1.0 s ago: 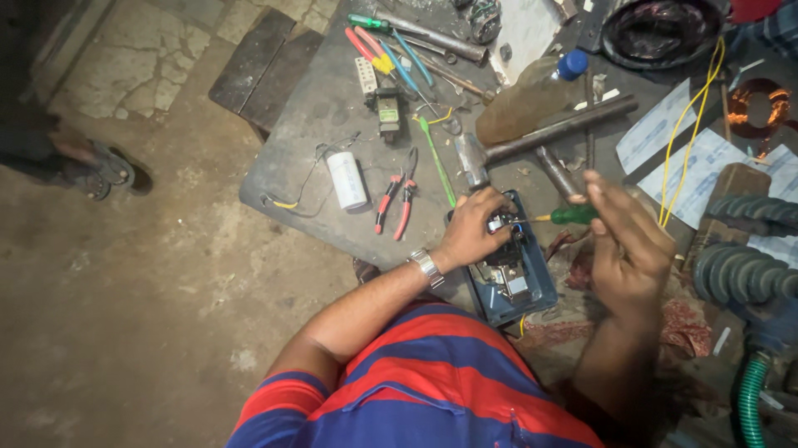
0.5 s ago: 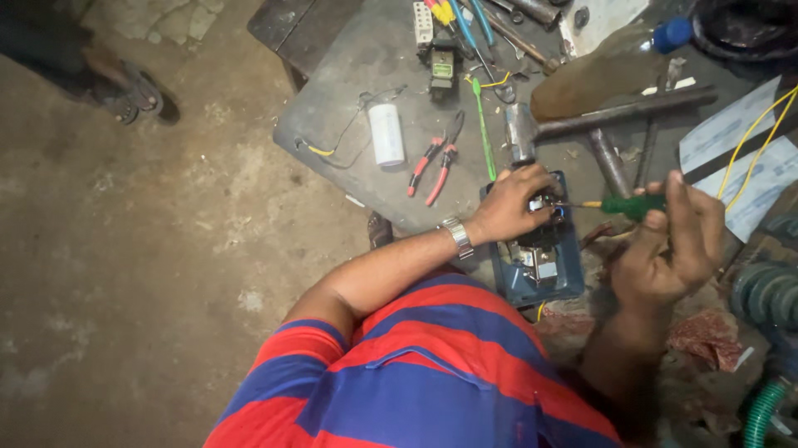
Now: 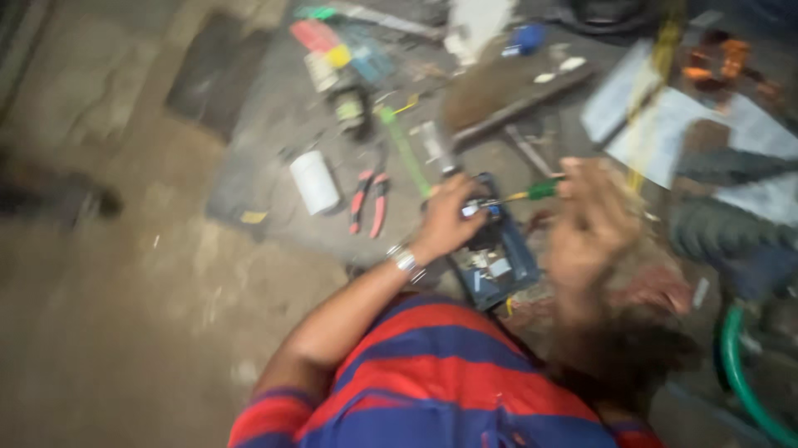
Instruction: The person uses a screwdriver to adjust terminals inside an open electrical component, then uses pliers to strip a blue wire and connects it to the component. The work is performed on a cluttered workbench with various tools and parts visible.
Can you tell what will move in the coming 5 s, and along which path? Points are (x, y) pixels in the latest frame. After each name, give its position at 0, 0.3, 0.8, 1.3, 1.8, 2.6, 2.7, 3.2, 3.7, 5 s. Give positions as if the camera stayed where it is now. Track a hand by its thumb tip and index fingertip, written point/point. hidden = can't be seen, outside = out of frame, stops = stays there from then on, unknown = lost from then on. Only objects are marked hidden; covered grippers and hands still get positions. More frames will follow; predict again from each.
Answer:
green-handled screwdriver with yellow shaft: (529, 194) (524, 206) (525, 192) (522, 195) (527, 186) (518, 193) (523, 190) (517, 198) (519, 188) (557, 245)
left hand: (484, 213)/(483, 189) (478, 216)/(481, 195) (482, 212)/(484, 191) (484, 213)/(486, 192) (483, 213)/(485, 191) (485, 213)/(486, 190) (487, 212)/(487, 189) (488, 211)/(488, 188) (485, 212)/(488, 189) (478, 227)/(486, 214)
right hand: (569, 172)/(570, 157) (560, 206)/(548, 221) (582, 158)/(562, 190) (562, 184)/(544, 176) (590, 142)/(564, 154) (577, 164)/(550, 192) (591, 151)/(558, 177) (555, 185)/(544, 173) (566, 145)/(557, 141) (633, 252)/(607, 262)

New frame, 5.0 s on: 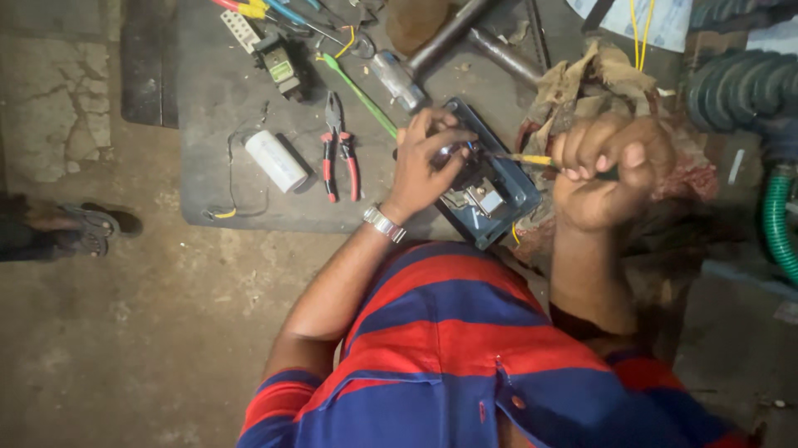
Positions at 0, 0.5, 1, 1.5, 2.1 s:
green-handled screwdriver with yellow shaft: (546, 161) (551, 174) (555, 182) (547, 182) (548, 185)
right hand: (637, 147)/(610, 165) (633, 168)/(611, 180) (637, 175)/(613, 189) (626, 172)/(605, 188) (624, 180)/(605, 196)

